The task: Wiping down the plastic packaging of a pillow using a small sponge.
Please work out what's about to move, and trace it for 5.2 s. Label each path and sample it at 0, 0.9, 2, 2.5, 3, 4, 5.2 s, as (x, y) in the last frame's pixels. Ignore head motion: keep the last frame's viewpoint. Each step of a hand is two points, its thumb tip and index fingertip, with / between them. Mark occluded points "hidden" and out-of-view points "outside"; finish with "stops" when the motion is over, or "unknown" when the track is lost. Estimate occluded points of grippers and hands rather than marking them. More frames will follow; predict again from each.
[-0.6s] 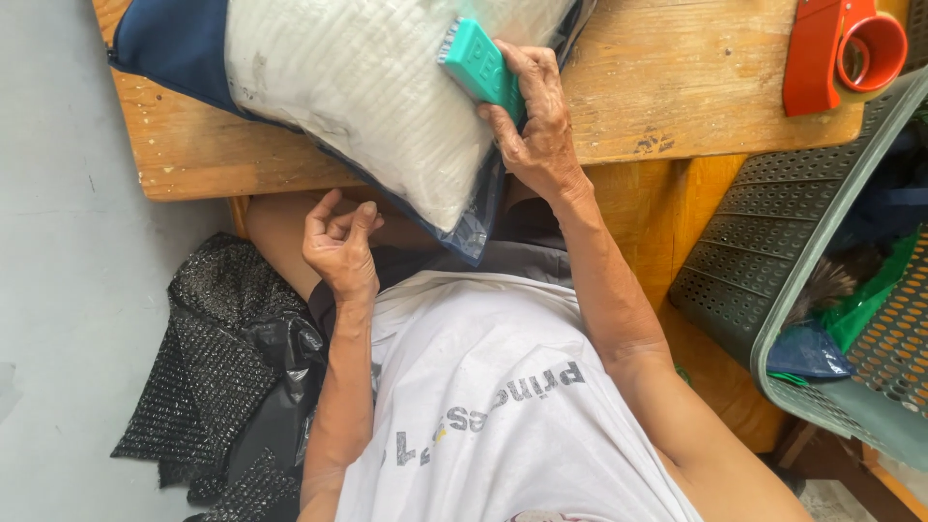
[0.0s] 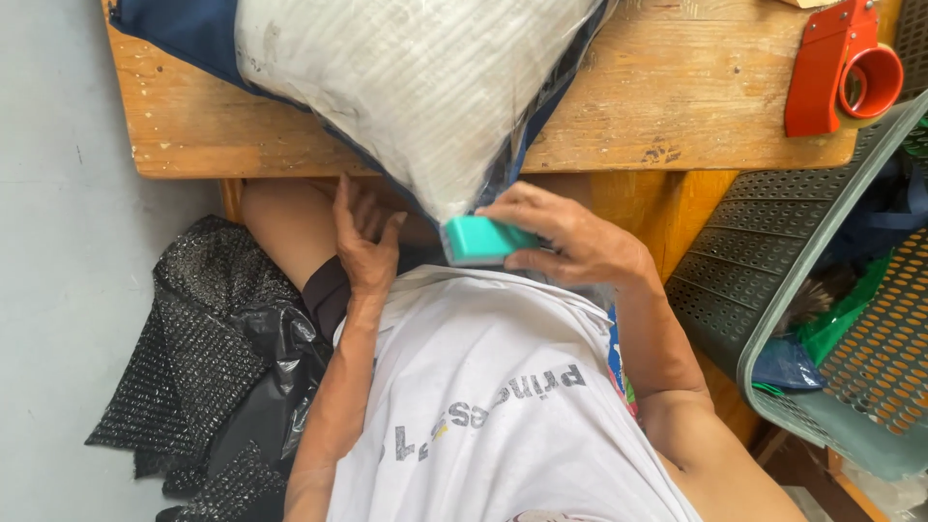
teal sponge brush: (484, 239) (442, 69) (369, 153) (330, 112) outside (281, 119) (412, 191)
white pillow in navy and clear plastic packaging: (399, 65) (394, 80) (437, 6) (447, 19) (433, 18) (443, 7) (405, 66)
left hand: (397, 215)/(347, 180) (370, 196)/(384, 194) (389, 170)/(386, 175) (336, 140)/(341, 164) (330, 148)/(332, 174) (337, 158)/(344, 173) (362, 166)/(370, 188)
right hand: (500, 257)/(475, 216) (451, 119)/(457, 54) (400, 170)/(364, 108) (364, 128)/(350, 88) outside (327, 144)/(301, 112) (448, 186)/(420, 169)

